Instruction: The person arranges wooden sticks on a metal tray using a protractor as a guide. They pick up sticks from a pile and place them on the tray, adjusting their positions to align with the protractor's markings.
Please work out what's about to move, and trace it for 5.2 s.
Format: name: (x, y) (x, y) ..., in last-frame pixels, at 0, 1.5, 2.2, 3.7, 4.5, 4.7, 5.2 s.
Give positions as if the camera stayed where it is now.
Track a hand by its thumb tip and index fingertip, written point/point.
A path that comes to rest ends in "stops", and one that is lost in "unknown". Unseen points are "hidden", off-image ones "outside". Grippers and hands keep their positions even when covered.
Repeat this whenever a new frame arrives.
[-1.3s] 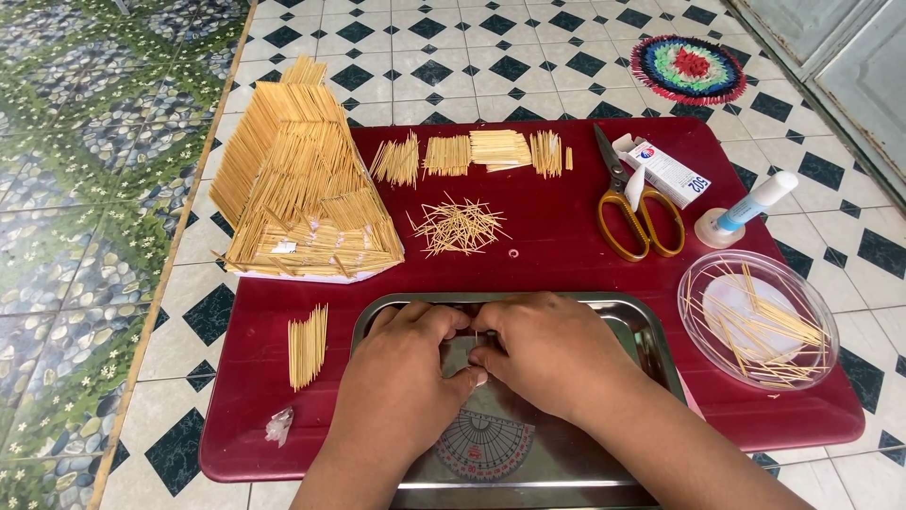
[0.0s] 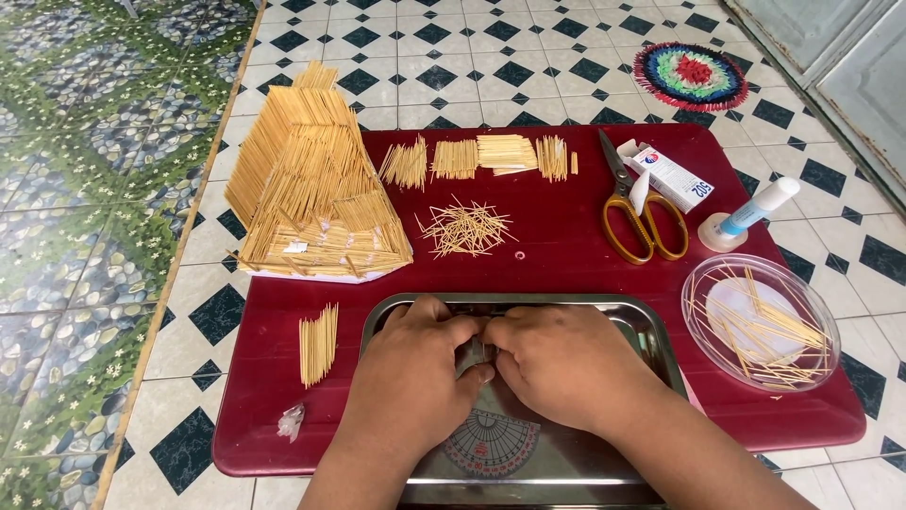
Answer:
right hand: (501, 347)/(501, 353) (501, 352)/(484, 351) (512, 346)/(492, 326) (504, 352)/(504, 364) (502, 343)/(492, 342) (502, 344)/(497, 351) (505, 352)/(505, 361)

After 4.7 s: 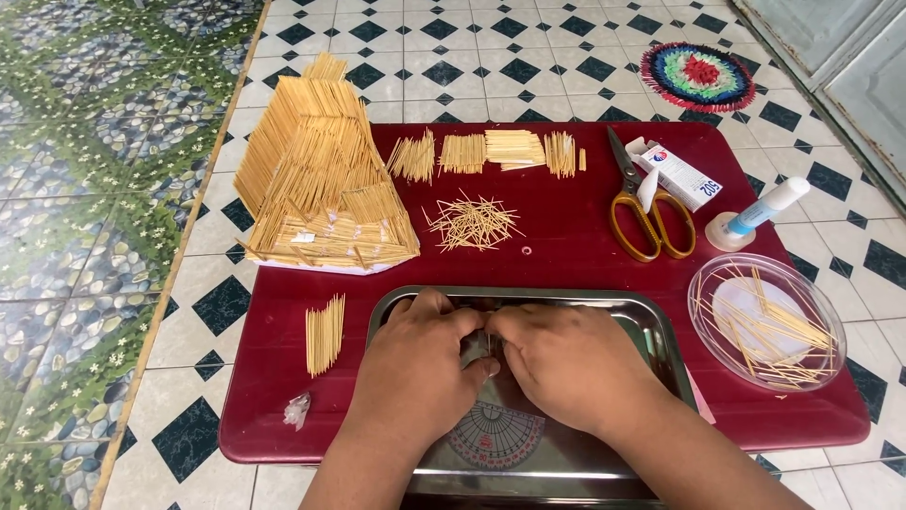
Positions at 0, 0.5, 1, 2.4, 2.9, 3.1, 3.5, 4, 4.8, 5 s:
right hand: (509, 337)/(504, 344) (512, 344)/(512, 354) (511, 346)/(517, 360) (512, 344)/(507, 348) (512, 339)/(509, 345) (511, 340)/(503, 343) (511, 349)/(514, 362) (511, 356)/(521, 368) (512, 340)/(508, 345) (516, 341)/(497, 334)

